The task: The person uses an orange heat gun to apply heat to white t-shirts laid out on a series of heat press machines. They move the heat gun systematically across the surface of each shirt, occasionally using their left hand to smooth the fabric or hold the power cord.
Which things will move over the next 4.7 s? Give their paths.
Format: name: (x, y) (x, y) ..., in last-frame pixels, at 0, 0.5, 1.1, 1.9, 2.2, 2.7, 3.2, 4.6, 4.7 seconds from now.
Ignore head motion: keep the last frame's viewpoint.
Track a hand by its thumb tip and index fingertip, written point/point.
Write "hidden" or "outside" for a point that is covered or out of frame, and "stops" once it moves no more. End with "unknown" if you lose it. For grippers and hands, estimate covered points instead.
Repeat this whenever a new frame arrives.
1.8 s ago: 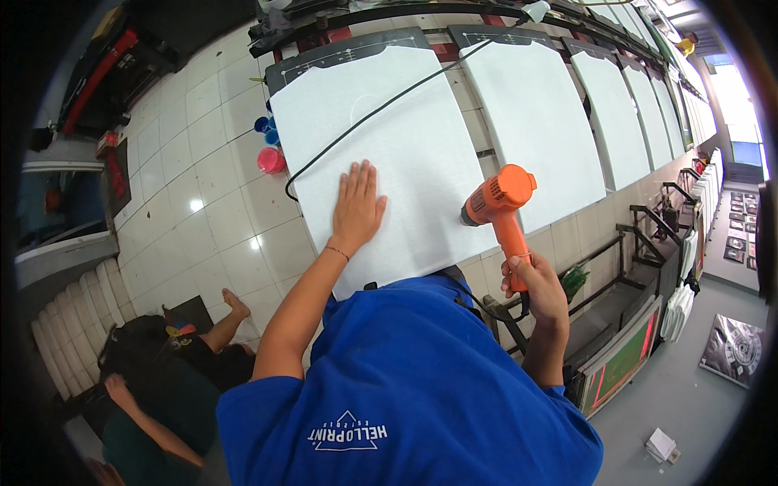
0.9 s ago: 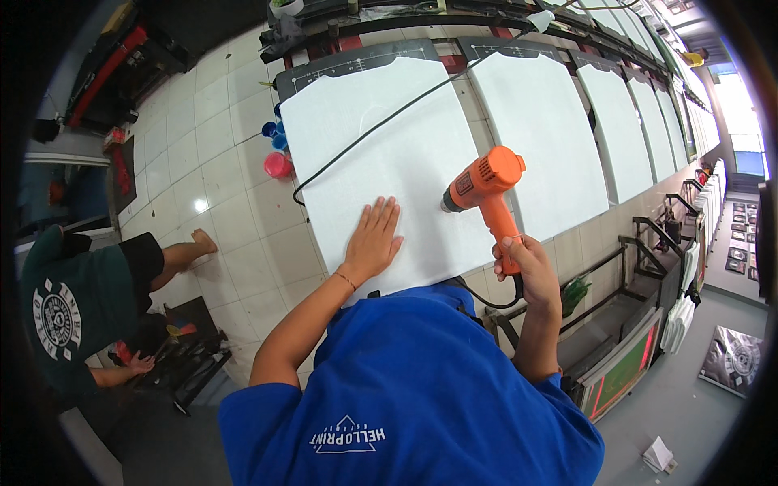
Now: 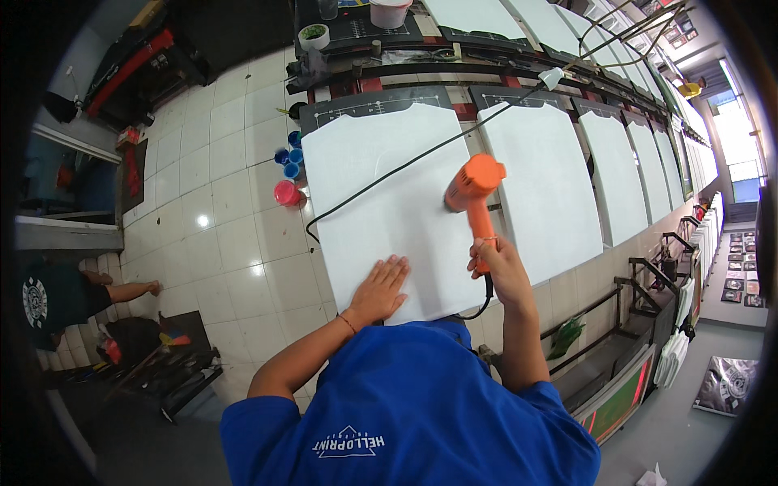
orange heat gun: (477, 191) (467, 187) (392, 236) (602, 261) (620, 238) (630, 162) (570, 117) (565, 136) (564, 135)
black power cord with white plug: (401, 168) (410, 160) (359, 144) (410, 208) (382, 196) (429, 230) (401, 221) (416, 232) (417, 231)
left hand: (405, 294)/(404, 264) (358, 199)/(349, 182) (275, 266)/(275, 272) (336, 326)/(330, 325) (332, 325)/(327, 326) (349, 304)/(335, 323) (346, 316)/(333, 334) stops
right hand: (478, 240)/(473, 245) (466, 240)/(462, 242) (410, 284)/(403, 282) (596, 296)/(589, 286) (620, 273)/(614, 254) (646, 186)/(633, 185) (582, 132)/(573, 139) (582, 152)/(573, 158) (582, 154)/(573, 160)

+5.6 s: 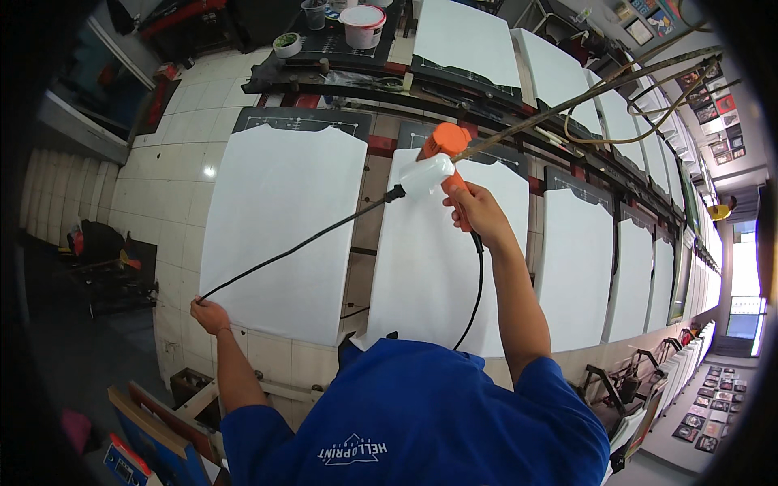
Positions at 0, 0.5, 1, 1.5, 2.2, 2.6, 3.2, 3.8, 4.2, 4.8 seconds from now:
orange heat gun: (446, 151) (442, 201) (442, 212) (449, 220) (477, 206) (489, 187) (499, 184) (504, 199) (525, 204) (513, 185)
black power cord with white plug: (298, 247) (299, 230) (299, 229) (312, 233) stops
left hand: (197, 296)/(196, 298) (198, 284)/(196, 287) (206, 291)/(191, 291) (410, 341)/(414, 325) (580, 437)/(580, 439) (541, 437)/(542, 425) outside outside unknown
right hand: (452, 188)/(446, 195) (457, 230)/(449, 232) (455, 246)/(446, 245) (464, 254)/(457, 254) (491, 235)/(482, 238) (497, 216)/(489, 220) (501, 212)/(492, 215) (508, 226)/(499, 230) (525, 230)/(516, 233) (518, 209)/(508, 218)

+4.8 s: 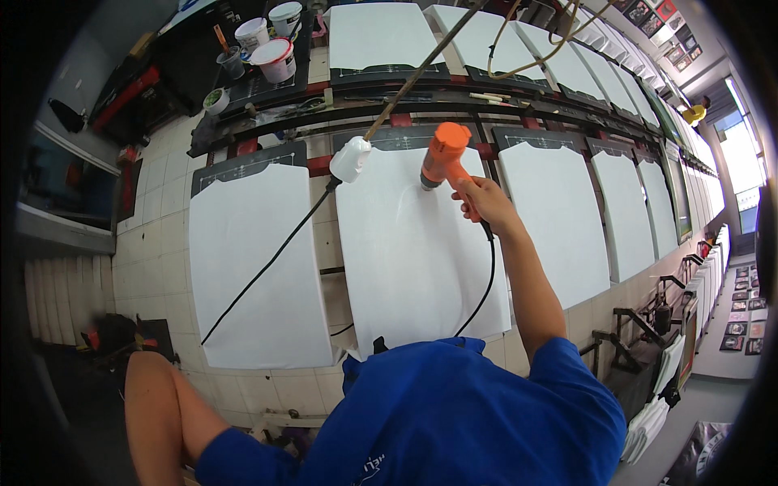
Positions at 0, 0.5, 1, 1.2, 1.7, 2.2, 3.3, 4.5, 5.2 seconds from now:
orange heat gun: (447, 158) (475, 158) (479, 164) (481, 170) (483, 178) (474, 190) (465, 215) (386, 232) (402, 228)
black power cord with white plug: (269, 262) (269, 262) (269, 262) (269, 262) (269, 262) (269, 262) (263, 258) (270, 287) (272, 279)
left hand: outside (565, 441)/(585, 419) outside (610, 480)/(609, 472) (305, 273)/(313, 279) outside (223, 316)/(222, 313) (222, 350)/(215, 358) (221, 349)/(215, 357)
right hand: (459, 179)/(456, 192) (487, 176)/(481, 185) (490, 186)/(485, 193) (487, 191)/(483, 198) (497, 199)/(487, 205) (487, 214)/(480, 217) (482, 244)/(471, 247) (408, 258)/(402, 259) (418, 262)/(414, 263)

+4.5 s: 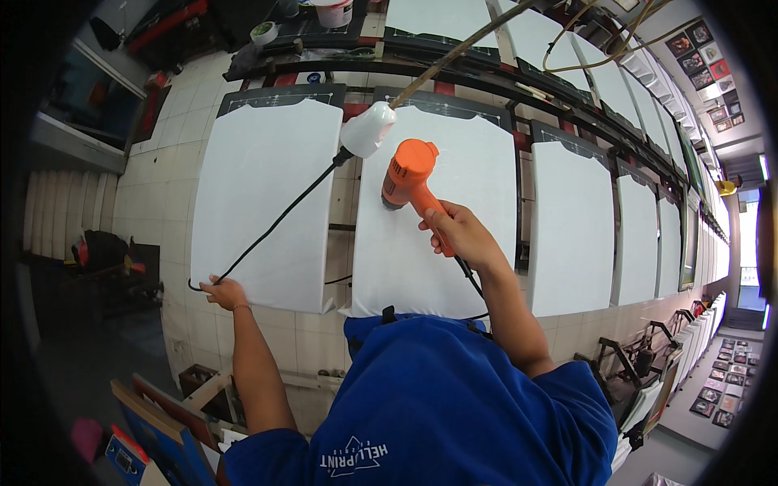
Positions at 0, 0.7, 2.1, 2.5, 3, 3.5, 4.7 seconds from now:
orange heat gun: (412, 180) (429, 179) (447, 199) (536, 220) (437, 202) (474, 215) (446, 220)
black power cord with white plug: (275, 224) (279, 216) (276, 211) (275, 216) (274, 209) (278, 213) (282, 208)
right hand: (429, 209)/(421, 212) (439, 215)/(433, 219) (459, 231)/(449, 230) (538, 246)/(528, 246) (448, 238)/(438, 235) (484, 248)/(474, 246) (455, 256)/(446, 251)

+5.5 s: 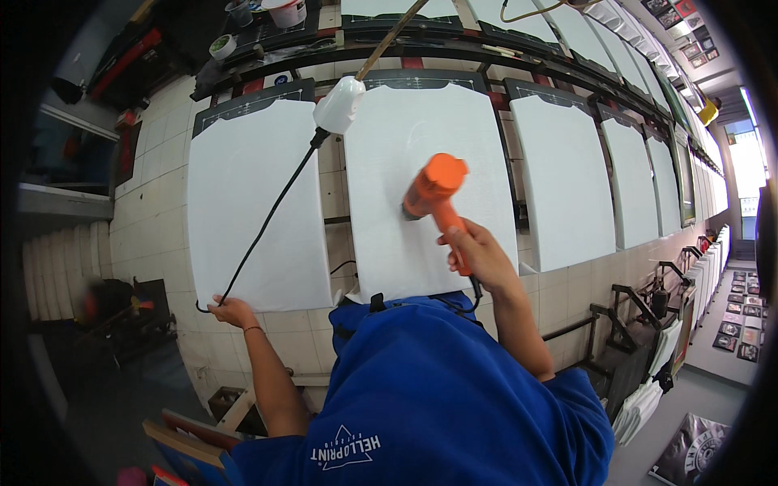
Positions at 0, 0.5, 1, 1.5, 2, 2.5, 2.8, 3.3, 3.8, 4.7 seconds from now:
orange heat gun: (438, 192) (447, 196) (534, 204) (442, 209) (404, 220) (404, 237) (415, 226) (426, 197) (440, 203) (455, 226)
black power cord with white plug: (270, 214) (231, 259) (309, 220) (302, 201) (313, 211) (309, 204) (316, 208) (307, 204) (314, 206) (308, 209)
left hand: (213, 297)/(206, 305) (216, 326)/(227, 321) (238, 303)/(251, 304) stops
right hand: (453, 227)/(441, 226) (462, 228)/(451, 227) (542, 230)/(529, 229) (463, 241)/(450, 239) (430, 253)/(419, 249) (434, 265)/(424, 265) (441, 261)/(431, 255) (447, 232)/(439, 231) (461, 235)/(452, 234) (482, 255)/(471, 252)

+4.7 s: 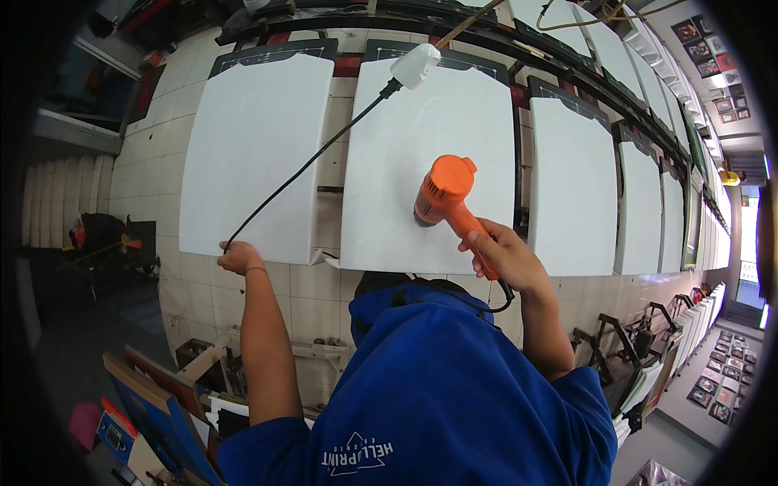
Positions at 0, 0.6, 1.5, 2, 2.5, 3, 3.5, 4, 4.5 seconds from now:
orange heat gun: (447, 197) (454, 214) (473, 184) (473, 210) (486, 159) (490, 209) (488, 193) (492, 179) (502, 204)
black power cord with white plug: (305, 166) (302, 162) (298, 165) (299, 166) (302, 164) (347, 171) (382, 161) (421, 155) (439, 168)
left hand: (220, 244)/(227, 257) (220, 245)/(229, 256) (220, 244)/(229, 255) (219, 245)/(228, 256) (223, 243)/(217, 258) (254, 249)/(228, 246) (293, 239)/(267, 218) (343, 223)/(341, 185) (408, 243)/(420, 226)
right hand: (471, 231)/(461, 229) (478, 249)/(466, 245) (489, 221)/(477, 220) (493, 247)/(480, 243) (498, 194)/(485, 194) (505, 246)/(491, 241) (501, 230)/(487, 226) (499, 215)/(487, 212) (503, 242)/(492, 237)

